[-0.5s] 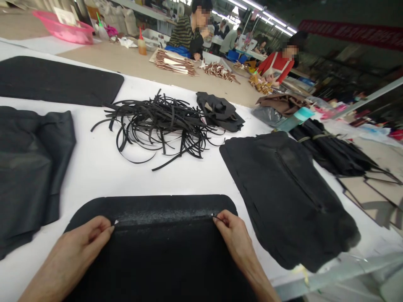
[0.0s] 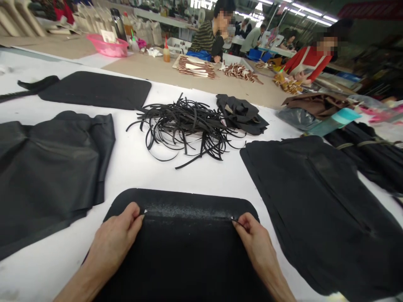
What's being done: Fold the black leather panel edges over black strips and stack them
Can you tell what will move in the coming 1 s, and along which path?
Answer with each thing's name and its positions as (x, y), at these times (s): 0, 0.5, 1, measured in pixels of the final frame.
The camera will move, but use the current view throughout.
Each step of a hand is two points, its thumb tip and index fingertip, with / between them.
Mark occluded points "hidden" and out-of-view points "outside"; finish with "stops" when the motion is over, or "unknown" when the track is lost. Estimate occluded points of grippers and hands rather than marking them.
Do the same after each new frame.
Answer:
left hand: (140, 215)/(136, 222) (164, 242)/(175, 226) (191, 275)/(196, 234)
right hand: (236, 222)/(241, 230) (231, 230)/(229, 228) (220, 243)/(200, 222)

